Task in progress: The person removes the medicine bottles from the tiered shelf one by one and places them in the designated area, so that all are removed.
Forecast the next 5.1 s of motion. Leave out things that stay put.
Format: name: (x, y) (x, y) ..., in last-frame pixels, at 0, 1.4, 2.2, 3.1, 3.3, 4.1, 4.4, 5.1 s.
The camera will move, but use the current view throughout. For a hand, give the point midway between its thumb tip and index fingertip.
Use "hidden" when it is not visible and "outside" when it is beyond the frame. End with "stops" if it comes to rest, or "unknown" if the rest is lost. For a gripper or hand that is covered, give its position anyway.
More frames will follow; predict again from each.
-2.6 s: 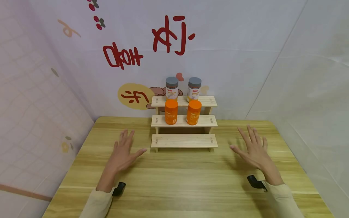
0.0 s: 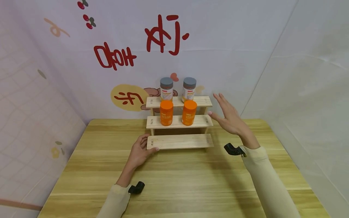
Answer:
white bottle with grey cap: (189, 89) (189, 89) (189, 89) (198, 88) (203, 88) (223, 96) (227, 105) (232, 117)
right hand: (212, 103) (194, 84) (187, 84) (198, 81) (203, 81) (225, 88) (230, 98) (235, 111)

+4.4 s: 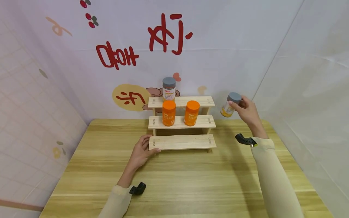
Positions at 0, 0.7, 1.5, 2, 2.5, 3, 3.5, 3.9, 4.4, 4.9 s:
white bottle with grey cap: (231, 105) (235, 118) (237, 125) stops
right hand: (234, 98) (238, 111) (240, 119) (240, 121) (241, 121) (250, 117) (251, 110) (244, 106) (232, 102) (221, 97)

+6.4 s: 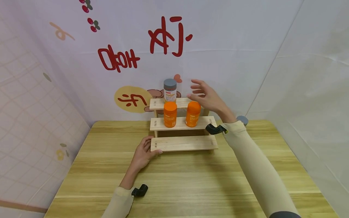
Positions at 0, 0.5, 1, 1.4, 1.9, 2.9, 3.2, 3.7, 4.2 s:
white bottle with grey cap: (170, 91) (170, 91) (170, 91) (170, 91) (171, 91) (185, 88) (190, 88) (199, 89) (207, 91)
right hand: (190, 87) (177, 85) (171, 83) (168, 85) (168, 84) (184, 79) (190, 79) (199, 80) (208, 82)

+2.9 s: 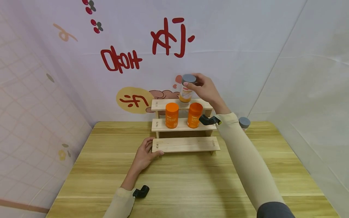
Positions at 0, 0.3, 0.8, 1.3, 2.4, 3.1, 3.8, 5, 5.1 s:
white bottle with grey cap: (187, 88) (192, 89) (201, 89) (210, 92) (231, 97) (248, 101) (261, 108) (257, 126) (256, 126)
right hand: (186, 79) (192, 80) (201, 81) (210, 83) (235, 88) (253, 93) (268, 100) (261, 118) (261, 119)

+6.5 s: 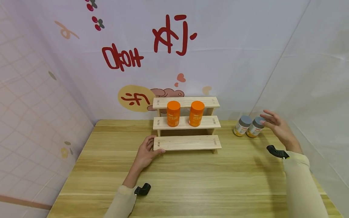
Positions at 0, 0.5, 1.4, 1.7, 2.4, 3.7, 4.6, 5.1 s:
orange medicine bottle: (196, 114) (196, 114) (196, 114) (196, 114) (196, 114) (196, 114) (200, 113) (206, 112)
right hand: (265, 115) (267, 109) (248, 103) (239, 103) (218, 105) (194, 106) (198, 104) (205, 103)

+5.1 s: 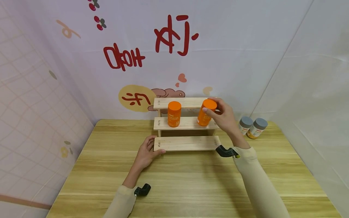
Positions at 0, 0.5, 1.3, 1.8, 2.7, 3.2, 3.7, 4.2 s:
orange medicine bottle: (207, 113) (214, 114) (223, 117) (229, 119) (238, 123) (242, 127) (245, 130) (247, 133)
right hand: (206, 104) (214, 105) (225, 108) (231, 111) (240, 115) (245, 119) (247, 123) (251, 126)

